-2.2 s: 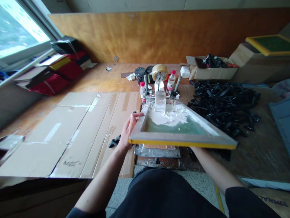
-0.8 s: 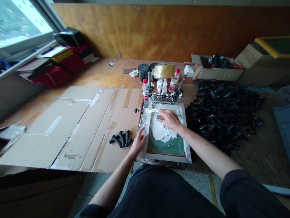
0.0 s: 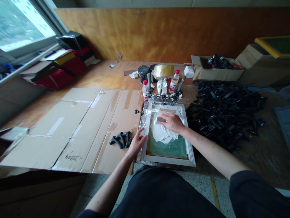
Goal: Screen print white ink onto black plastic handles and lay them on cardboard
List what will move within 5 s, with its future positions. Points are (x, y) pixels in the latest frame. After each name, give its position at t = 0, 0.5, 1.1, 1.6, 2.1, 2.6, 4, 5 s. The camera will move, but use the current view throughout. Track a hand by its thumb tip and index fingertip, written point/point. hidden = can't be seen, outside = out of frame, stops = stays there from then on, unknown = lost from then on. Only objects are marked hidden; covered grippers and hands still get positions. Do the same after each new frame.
screen printing frame: (167, 134) (186, 101) (182, 101) (182, 101) (182, 101) (182, 101) (167, 134) (168, 135)
ink-covered squeegee: (161, 119) (164, 89) (164, 89) (164, 89) (164, 89) (164, 89) (164, 89) (162, 115)
black plastic handle: hidden (133, 137) (133, 137) (133, 137) (132, 132) (103, 149) (110, 146) (110, 146)
black plastic handle: hidden hidden hidden hidden (187, 120) (162, 131) hidden hidden
left hand: (147, 135)/(144, 129) (139, 101)/(146, 101) (117, 146)/(118, 148) (125, 135)/(124, 136) (136, 127)/(134, 120) (109, 152)/(106, 151) (147, 136)/(144, 129) (147, 135)/(145, 128)
right hand: (161, 124)/(158, 118) (176, 123)/(178, 123) (183, 120)/(182, 121) (190, 120)/(189, 117) (190, 123)/(187, 117) (172, 133)/(162, 129) (168, 115)/(170, 105) (160, 119)/(158, 112)

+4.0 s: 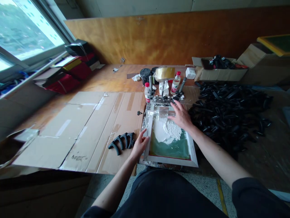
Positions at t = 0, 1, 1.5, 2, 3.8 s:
screen printing frame: (169, 135) (170, 135) (188, 104) (185, 103) (174, 134)
ink-covered squeegee: (164, 113) (163, 116) (165, 90) stops
black plastic handle: hidden hidden (165, 131) (122, 146) (109, 152)
left hand: (149, 137)/(147, 130) (149, 135)/(147, 129) (139, 101)/(148, 101) (129, 143)/(134, 147) (145, 130)/(148, 127)
right hand: (170, 115)/(171, 106) (162, 119)/(160, 113) (172, 129)/(175, 128) (180, 132)/(178, 130) (185, 119)/(186, 119)

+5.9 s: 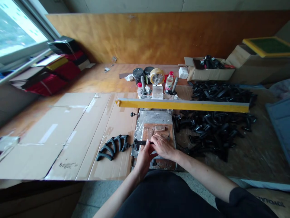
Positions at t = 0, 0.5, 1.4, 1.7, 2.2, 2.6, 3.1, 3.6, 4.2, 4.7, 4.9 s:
black plastic handle: (142, 144) (102, 166) hidden hidden hidden hidden hidden hidden hidden hidden hidden
bunch of black plastic handles: (115, 145) (115, 145) (101, 149) (96, 149) (90, 147) (91, 148) (93, 143) (94, 141) (92, 115) (104, 94) (104, 94)
left hand: (149, 140)/(154, 144) (103, 158)/(110, 165) (116, 148)/(113, 147) (115, 149)/(112, 147) (103, 154)/(99, 152) (101, 157)/(102, 158) (100, 149)/(100, 151) (112, 144)/(106, 141) (103, 122)/(100, 119) (110, 99)/(108, 96) (110, 98)/(107, 94)
right hand: (152, 140)/(153, 140) (186, 121)/(184, 120) (132, 140)/(130, 140) (115, 147)/(118, 147) (112, 148)/(112, 143) (111, 145)/(114, 143) (109, 143)/(113, 141) (110, 142)/(112, 140) (114, 131)/(119, 126) (120, 133)/(124, 128) (118, 131)/(122, 127)

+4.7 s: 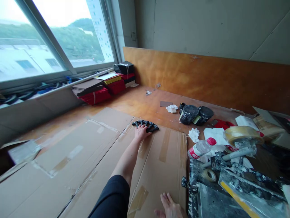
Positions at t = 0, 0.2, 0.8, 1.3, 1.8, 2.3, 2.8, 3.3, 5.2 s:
screen printing frame: (258, 197) (258, 197) (258, 197) (258, 197) outside outside outside outside hidden
left hand: (150, 133)/(148, 129) (150, 133)/(149, 126) (146, 172)/(140, 161) outside/(198, 217) unknown
right hand: (156, 211)/(159, 195) (156, 210)/(159, 195) outside outside outside outside outside outside unknown

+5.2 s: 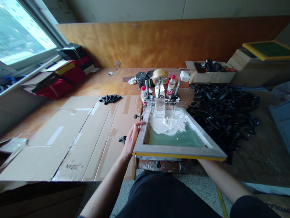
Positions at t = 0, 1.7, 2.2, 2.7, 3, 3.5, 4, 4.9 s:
screen printing frame: (174, 130) (180, 108) (179, 106) (179, 106) (179, 106) (179, 106) (169, 135) (166, 136)
ink-covered squeegee: (160, 108) (160, 108) (160, 108) (160, 108) (160, 108) (160, 108) (160, 108) (159, 137)
black plastic handle: hidden (163, 134) (157, 140) (128, 137) (115, 144) stops
black plastic handle: hidden hidden hidden hidden (193, 122) (160, 134) hidden hidden
left hand: (137, 125)/(145, 124) (135, 107)/(143, 107) (153, 142)/(157, 145) (131, 142)/(129, 141) (120, 148)/(117, 146) (131, 117)/(131, 114) (143, 134)/(145, 131) (148, 141)/(146, 135)

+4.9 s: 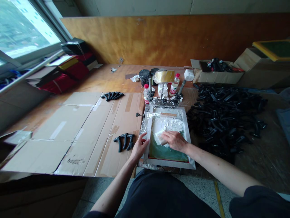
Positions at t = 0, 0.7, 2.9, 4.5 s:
screen printing frame: (168, 136) (184, 115) (170, 138) (185, 115)
ink-covered squeegee: (161, 137) (164, 100) stops
left hand: (149, 140)/(147, 134) (140, 110)/(145, 108) (146, 135)/(148, 133) (139, 108)/(147, 107)

